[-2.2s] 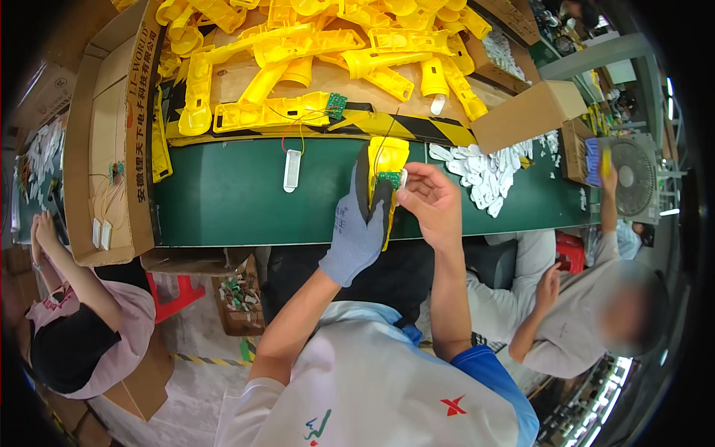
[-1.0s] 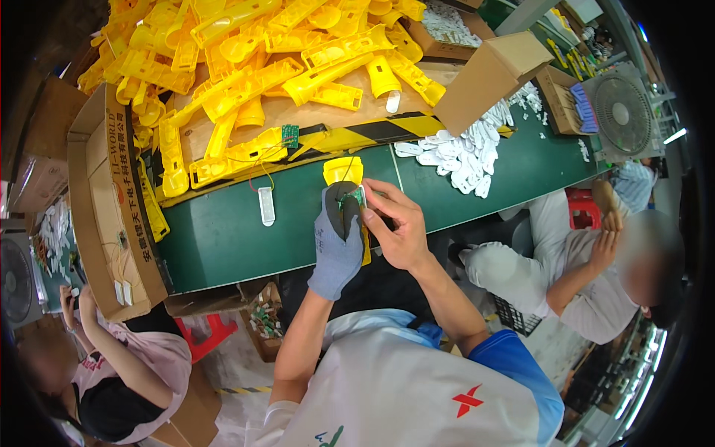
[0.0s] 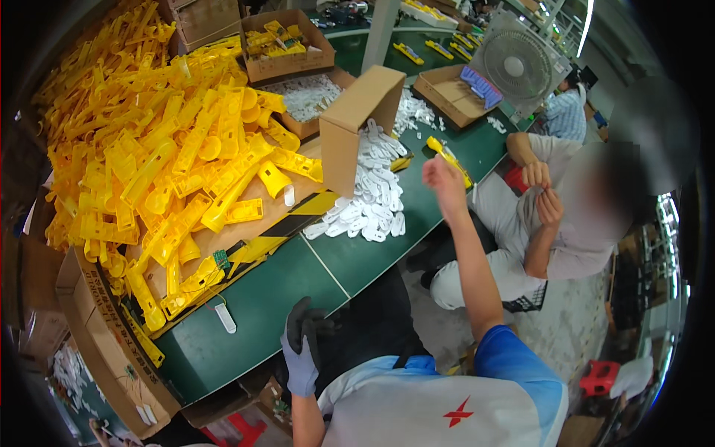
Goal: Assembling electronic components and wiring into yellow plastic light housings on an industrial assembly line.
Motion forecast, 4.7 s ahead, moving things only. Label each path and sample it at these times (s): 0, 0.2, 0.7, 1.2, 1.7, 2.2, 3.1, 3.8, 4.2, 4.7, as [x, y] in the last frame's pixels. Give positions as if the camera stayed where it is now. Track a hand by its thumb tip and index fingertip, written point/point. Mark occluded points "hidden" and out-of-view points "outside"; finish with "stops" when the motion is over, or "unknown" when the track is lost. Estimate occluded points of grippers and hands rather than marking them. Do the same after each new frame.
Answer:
green circuit board with wires: [425, 178] [440, 154] [440, 154] [440, 154] [440, 154] [440, 154] hidden hidden hidden hidden
green circuit board with wires: [221, 259] [221, 259] [221, 259] [221, 259] [221, 259] [221, 259] [236, 292] [270, 284] [270, 284] [273, 322]
left hand: [308, 318]/[309, 301] [303, 318]/[302, 303] [299, 321]/[296, 305] [253, 332]/[242, 317] [237, 329]/[219, 325] [238, 331]/[222, 327] [215, 349]/[203, 340] [265, 364]/[252, 358] [305, 365]/[284, 352] [261, 330]/[248, 320]
right hand: [444, 155]/[422, 167] [399, 211]/[406, 275] [352, 249]/[373, 310] outside/[412, 441] outside outside [262, 284]/[253, 273] [265, 268]/[264, 264] [261, 268]/[261, 265] [280, 316]/[267, 308]

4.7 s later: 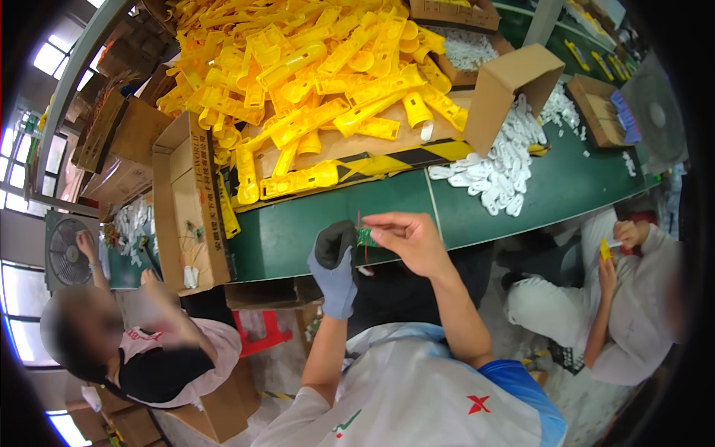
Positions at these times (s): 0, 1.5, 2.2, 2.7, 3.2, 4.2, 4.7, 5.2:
green circuit board with wires: [365, 236] [388, 259] [402, 213] [396, 197] [393, 196] [391, 196] [383, 204] [390, 200]
yellow plastic housing: [298, 181] [338, 176] [389, 205] [381, 209] [383, 211] stops
left hand: [348, 241]/[341, 226] [352, 192]/[336, 167] [383, 196]/[386, 183] [369, 197]/[383, 189] [370, 199]/[386, 194] [377, 202]/[385, 199] [388, 204]/[389, 203] [382, 197]/[392, 201]
right hand: [375, 234]/[366, 221] [395, 259]/[395, 253] [408, 217]/[407, 210] [402, 199]/[401, 194] [402, 196]/[401, 191] [398, 197]/[401, 205] [430, 186]/[431, 185] [440, 183]/[440, 176]

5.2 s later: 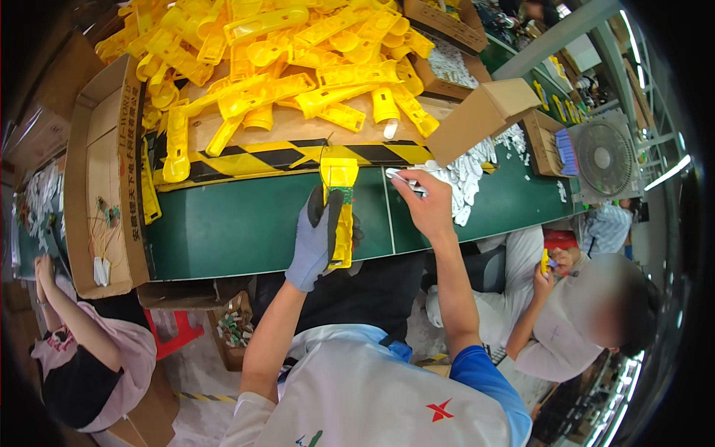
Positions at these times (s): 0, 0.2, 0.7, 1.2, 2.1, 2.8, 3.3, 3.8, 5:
green circuit board with wires: [341, 196] [339, 195] [346, 198] [344, 196] [340, 196] [341, 197] [344, 196] [348, 205] [393, 255]
yellow plastic housing: [341, 213] [338, 209] [344, 214] [343, 211] [339, 214] [341, 214] [343, 213] [344, 218] [393, 257]
small white plastic cover: [402, 179] [363, 205] [366, 205] [368, 203] [366, 205] [354, 197] [354, 199] [352, 206] hidden
left hand: [338, 192]/[344, 197] [336, 193]/[340, 195] [346, 202]/[343, 194] [345, 208]/[331, 187] [343, 198]/[337, 184] [342, 205]/[332, 179] [343, 208]/[339, 194] [344, 216]/[340, 200] [371, 296]/[366, 233]
right hand: [396, 185]/[397, 177] [365, 210]/[363, 193] [366, 206]/[363, 195] [371, 197]/[369, 187] [363, 201]/[366, 208] [350, 210]/[349, 187] [352, 210]/[351, 189] [356, 219]/[356, 198] [399, 275]/[406, 229]

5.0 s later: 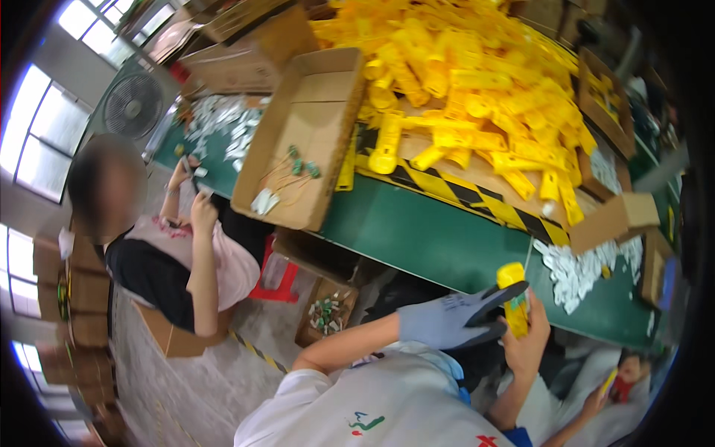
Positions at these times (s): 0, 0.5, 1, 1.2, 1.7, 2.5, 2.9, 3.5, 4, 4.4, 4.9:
green circuit board with wires: [515, 299] [617, 278] [621, 271] stops
yellow plastic housing: [514, 302] [616, 282] [618, 282] stops
bunch of wired circuit boards: [302, 165] [302, 165] [261, 135] [342, 100] [496, 216] [474, 199] stops
green circuit board with wires: hidden hidden hidden hidden [505, 222] [512, 233] [509, 245] [525, 249] [528, 247] [470, 299] [463, 308]
left hand: [487, 323]/[505, 274] [298, 193]/[277, 160] [259, 148]/[254, 134] [328, 141]/[324, 110] [476, 233]/[482, 215] [492, 253]/[498, 234] [484, 261]/[492, 251] [482, 265]/[487, 241] [474, 311]/[487, 295] [452, 299]/[449, 295] [444, 309]/[446, 299]
right hand: [507, 324]/[528, 287] [612, 287]/[623, 280] [611, 305]/[618, 301] [578, 312]/[582, 306] [506, 231]/[511, 217] [517, 245]/[521, 240] [517, 256]/[520, 240] [543, 263]/[545, 252] [537, 259]/[536, 254] [483, 312]/[486, 300] [473, 324]/[477, 310]

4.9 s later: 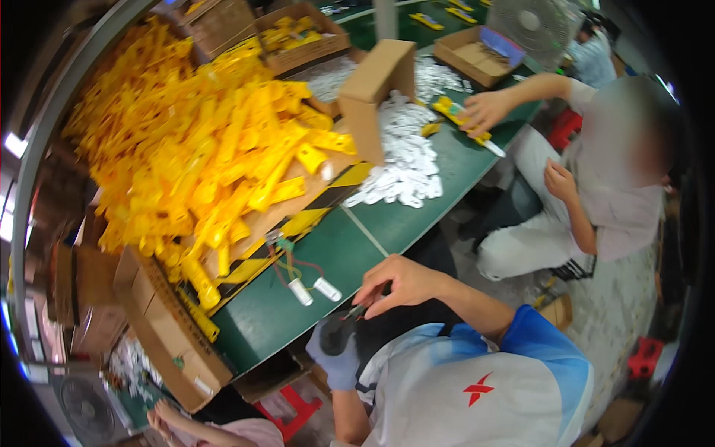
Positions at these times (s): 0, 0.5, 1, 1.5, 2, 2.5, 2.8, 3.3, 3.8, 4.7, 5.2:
green circuit board with wires: [355, 312] [366, 271] [368, 259] [347, 302] [334, 359] [324, 271] [340, 298] [322, 283] [320, 282] [327, 282] [327, 279]
yellow plastic housing: hidden [243, 191] [227, 172] [290, 287] [301, 317] [313, 296] [294, 300] [329, 292] [328, 292] [333, 294] [336, 293]
left hand: [350, 324]/[341, 319] [278, 216]/[255, 194] [207, 177]/[202, 169] [245, 301]/[226, 272] [251, 309]/[255, 273] [332, 307]/[311, 284] [287, 303]/[293, 285] [310, 293]/[324, 280] [317, 292]/[325, 283] [316, 295]/[326, 286] [320, 286]/[331, 280]
right hand: [372, 314]/[361, 304] [376, 275]/[375, 269] [378, 265]/[381, 260] [362, 308]/[363, 299] [351, 348]/[348, 349] [336, 271]/[329, 273] [354, 301]/[352, 293] [326, 281]/[326, 275] [324, 280]/[326, 273] [332, 279]/[343, 280] [331, 275]/[344, 276]

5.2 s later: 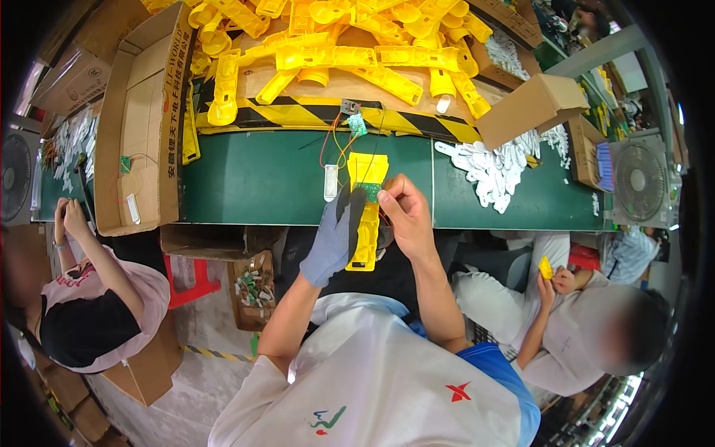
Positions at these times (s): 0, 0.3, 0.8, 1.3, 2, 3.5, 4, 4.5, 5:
green circuit board with wires: [371, 192] [367, 185] [369, 177] [384, 169] [402, 168] [407, 168] [404, 171] stops
yellow plastic housing: [365, 211] [365, 206] [370, 197] [384, 188] [396, 182] [401, 181] [399, 183] [397, 184] [393, 183]
small white plastic cover: [445, 148] [445, 148] [452, 150] [416, 169] [418, 183] [421, 175] [413, 171] stops
left hand: [359, 193]/[368, 195] [367, 189]/[371, 191] [378, 176]/[382, 183] [388, 168]/[394, 172] [393, 169]/[397, 168] [397, 169]/[399, 164] [396, 181]/[386, 155] [397, 180]/[389, 153] [394, 180]/[395, 163]
right hand: [379, 192]/[389, 203] [380, 187]/[389, 199] [452, 159]/[454, 150] [420, 168]/[424, 143] [414, 189]/[417, 177] [415, 184]/[426, 162] [412, 190]/[416, 157] [408, 191]/[412, 161] [408, 184]/[406, 164]

